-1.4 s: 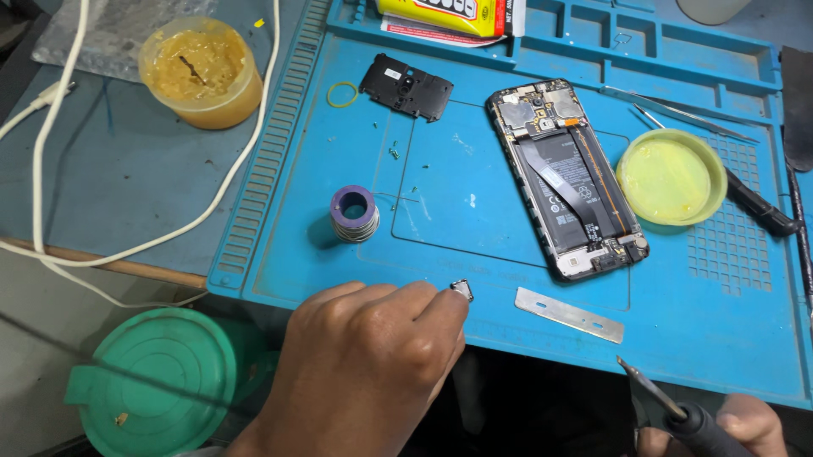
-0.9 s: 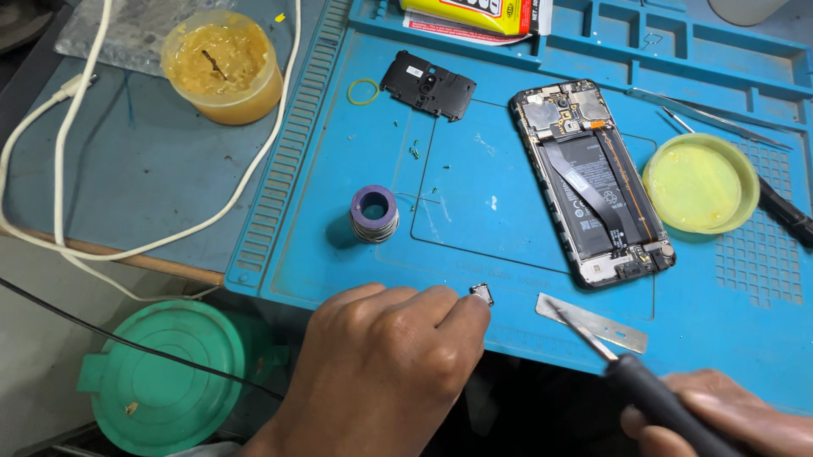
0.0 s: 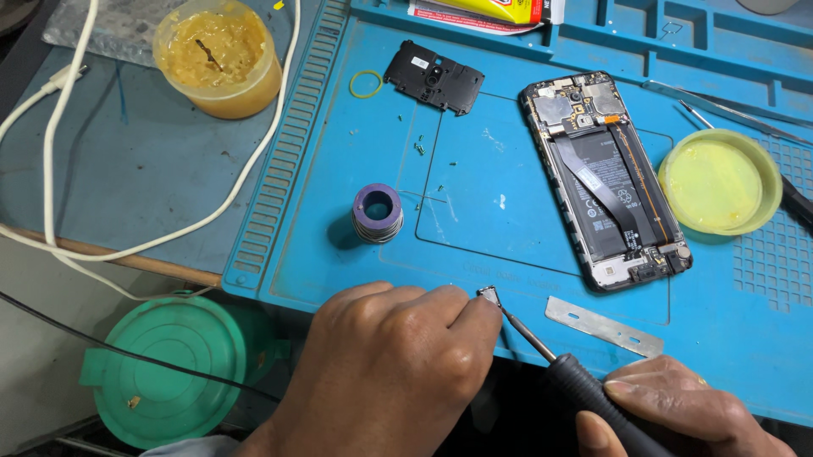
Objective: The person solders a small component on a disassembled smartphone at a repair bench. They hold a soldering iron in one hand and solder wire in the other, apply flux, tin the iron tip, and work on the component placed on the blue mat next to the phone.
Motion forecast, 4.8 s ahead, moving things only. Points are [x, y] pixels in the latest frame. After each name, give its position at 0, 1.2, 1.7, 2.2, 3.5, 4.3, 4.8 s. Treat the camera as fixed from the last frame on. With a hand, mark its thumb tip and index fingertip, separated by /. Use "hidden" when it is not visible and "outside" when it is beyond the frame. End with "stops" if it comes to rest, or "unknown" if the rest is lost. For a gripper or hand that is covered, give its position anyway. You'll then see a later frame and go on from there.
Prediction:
right hand: [590, 398]/[628, 381] [590, 406]/[621, 371] [586, 403]/[619, 366] [585, 404]/[619, 381] [581, 400]/[615, 380] [581, 398]/[619, 381] [589, 400]/[623, 383]

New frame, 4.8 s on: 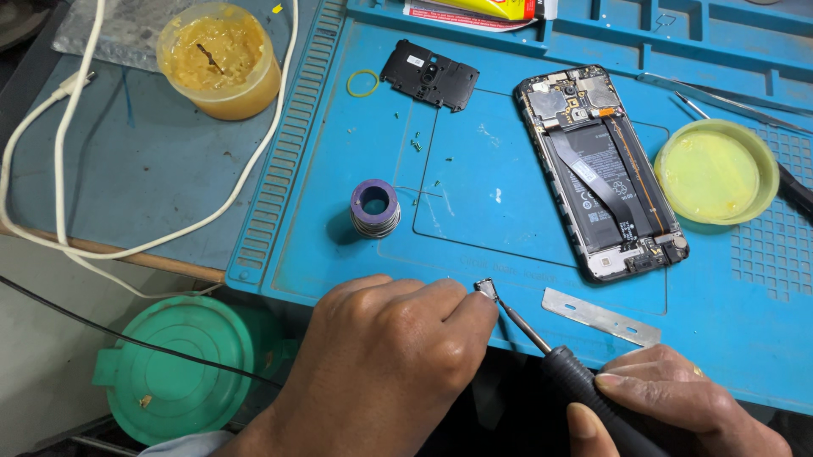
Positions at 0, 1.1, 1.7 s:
left hand: [459, 339]/[454, 333] [456, 337]/[451, 334] [472, 326]/[478, 302]
right hand: [588, 392]/[621, 374] [588, 401]/[621, 374] [599, 390]/[640, 379]

